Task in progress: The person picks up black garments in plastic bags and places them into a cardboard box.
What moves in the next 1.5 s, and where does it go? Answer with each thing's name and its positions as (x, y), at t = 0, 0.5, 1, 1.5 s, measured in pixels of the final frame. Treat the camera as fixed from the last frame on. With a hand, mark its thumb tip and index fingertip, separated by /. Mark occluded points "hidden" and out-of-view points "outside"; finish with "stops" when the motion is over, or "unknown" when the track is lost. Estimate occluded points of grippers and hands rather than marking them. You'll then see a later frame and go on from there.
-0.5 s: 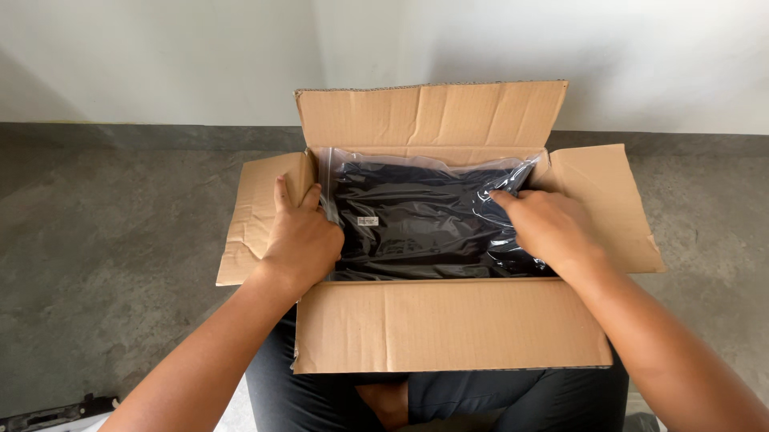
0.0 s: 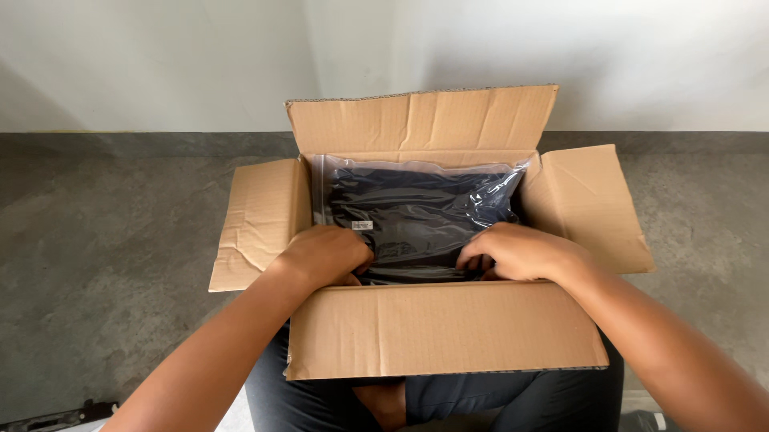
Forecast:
left hand: (359, 292)/(352, 276) (369, 275)/(363, 275) (370, 269)/(386, 231) (377, 254)/(392, 226)
right hand: (484, 282)/(464, 270) (478, 283)/(461, 276) (466, 265)/(450, 230) (466, 270)/(451, 229)

